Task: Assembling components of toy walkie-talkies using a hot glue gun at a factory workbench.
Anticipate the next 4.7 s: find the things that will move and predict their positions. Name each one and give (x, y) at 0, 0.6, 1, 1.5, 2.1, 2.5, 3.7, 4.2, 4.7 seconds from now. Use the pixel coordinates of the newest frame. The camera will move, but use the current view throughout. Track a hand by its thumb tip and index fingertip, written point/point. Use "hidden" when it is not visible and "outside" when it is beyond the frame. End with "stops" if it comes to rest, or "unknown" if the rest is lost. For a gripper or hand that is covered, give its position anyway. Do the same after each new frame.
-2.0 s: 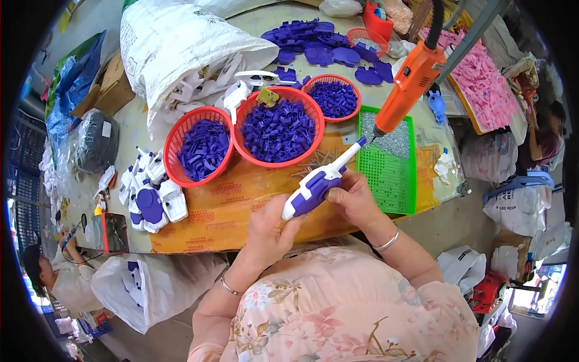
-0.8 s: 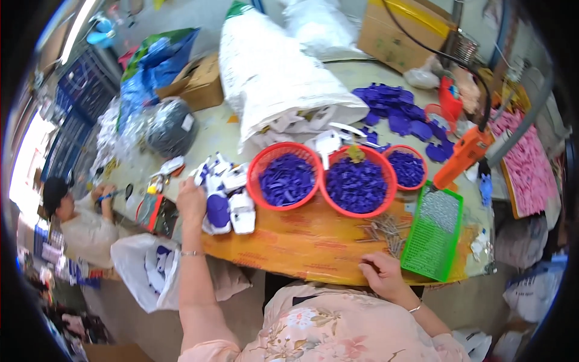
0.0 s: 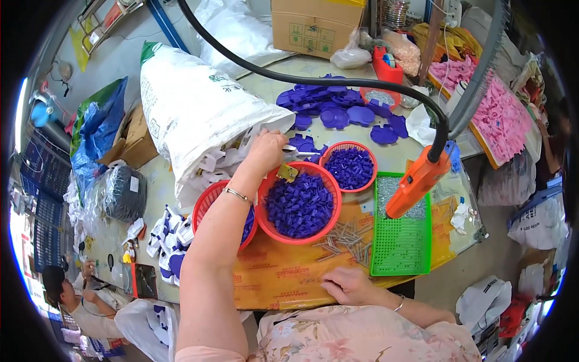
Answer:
white front shell with speaker: (280, 145) (231, 120) (232, 186) (295, 251) (339, 230) (344, 233) (326, 297) (328, 304) (325, 305)
white back shell with antenna: (254, 169) (246, 172) (282, 263) (304, 280) (303, 272) (303, 271) (298, 278) (304, 283) (299, 277)
small yellow-green circuit board: (288, 172) (235, 152) (281, 222) (320, 274) hidden hidden (323, 285) (312, 293) (315, 289)
left hand: (277, 149)/(283, 144) (217, 130)/(220, 117) (231, 197)/(233, 181) (291, 258)/(294, 247) (289, 279)/(272, 264) (285, 271)/(278, 256) (292, 264)/(292, 254) (297, 270)/(307, 261) (291, 264)/(301, 257)
right hand: (324, 286)/(325, 280) (325, 283)/(326, 277) (332, 273)/(332, 270) (315, 260)/(313, 245) (351, 230)/(353, 224) (339, 272)/(333, 262) (324, 281)/(313, 279) (320, 287)/(309, 282) (328, 288)/(322, 284)

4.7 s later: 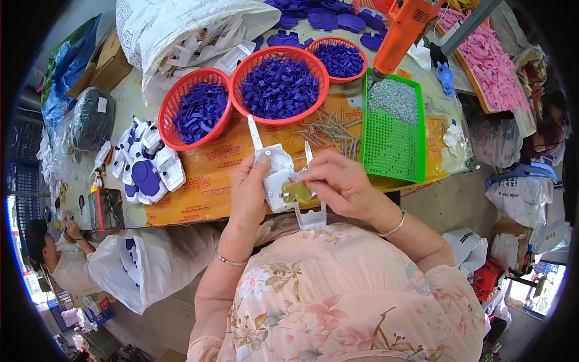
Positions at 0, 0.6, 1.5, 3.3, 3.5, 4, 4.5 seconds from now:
white front shell with speaker: (310, 208) (321, 204) (325, 205) (320, 212) stops
white back shell with antenna: (278, 177) (292, 195) (299, 197) stops
small yellow-green circuit board: (297, 191) (298, 177) (301, 177) (292, 179) stops
left hand: (269, 158)/(280, 152) (302, 190)/(304, 169) (295, 192)/(305, 167) (286, 191)/(299, 168) stops
right hand: (314, 185)/(307, 178) (315, 171)/(312, 167) (312, 172)/(312, 165) (304, 179)/(305, 167) (303, 178)/(304, 167) (302, 179)/(304, 170) (301, 179)/(304, 174)

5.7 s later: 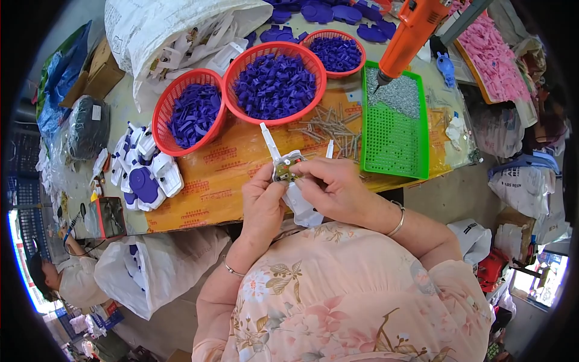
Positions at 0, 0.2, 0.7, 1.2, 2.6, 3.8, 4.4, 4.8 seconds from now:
white front shell with speaker: (314, 208) (313, 208) (312, 210) (318, 187) (320, 205) (310, 199) (324, 183) (313, 203)
left hand: (286, 183)/(294, 160) (287, 183)/(295, 161) (288, 182)/(299, 160) (283, 181)/(293, 157) (283, 188)/(294, 162) (272, 179)/(280, 156) (275, 178)/(283, 156) (277, 178)/(286, 156)
right hand: (305, 184)/(297, 171) (304, 186)/(294, 171) (300, 190)/(287, 175) (325, 163)/(322, 150) (302, 171)/(303, 167) (309, 188)/(311, 175) (305, 184)/(310, 177) (311, 176)/(310, 162)

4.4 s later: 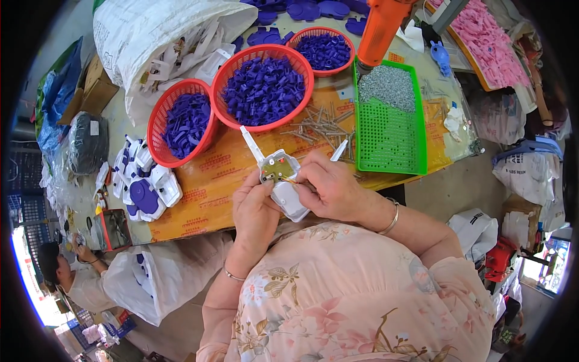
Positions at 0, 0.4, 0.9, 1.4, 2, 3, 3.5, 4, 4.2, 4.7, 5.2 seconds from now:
white front shell with speaker: (318, 186) (308, 206) (317, 206) (315, 195) (318, 197) (323, 190) (323, 200) (324, 207) stops
white back shell with antenna: (284, 188) (286, 188) (294, 188) (291, 189) (293, 189) (296, 195) stops
small yellow-green circuit board: (277, 169) (278, 171) (287, 168) (294, 166) (298, 165) (308, 157) (307, 168) (296, 172) stops
left hand: (269, 183)/(276, 160) (271, 183)/(279, 160) (277, 182)/(288, 161) (273, 177)/(287, 161) (274, 176)/(287, 164) (279, 185)/(290, 165) (279, 184)/(290, 168) (282, 182)/(291, 165) (282, 183)/(291, 164) (285, 186)/(293, 163) (283, 190)/(293, 161)
right hand: (300, 187)/(304, 180) (305, 179)/(302, 166) (300, 165)/(295, 157) (309, 157)/(308, 151) (310, 155)/(306, 149) (319, 149)/(315, 146) (315, 155)/(314, 152) (307, 168)/(309, 159) (308, 167)/(309, 159) (306, 171)/(309, 164) (307, 170)/(311, 164)

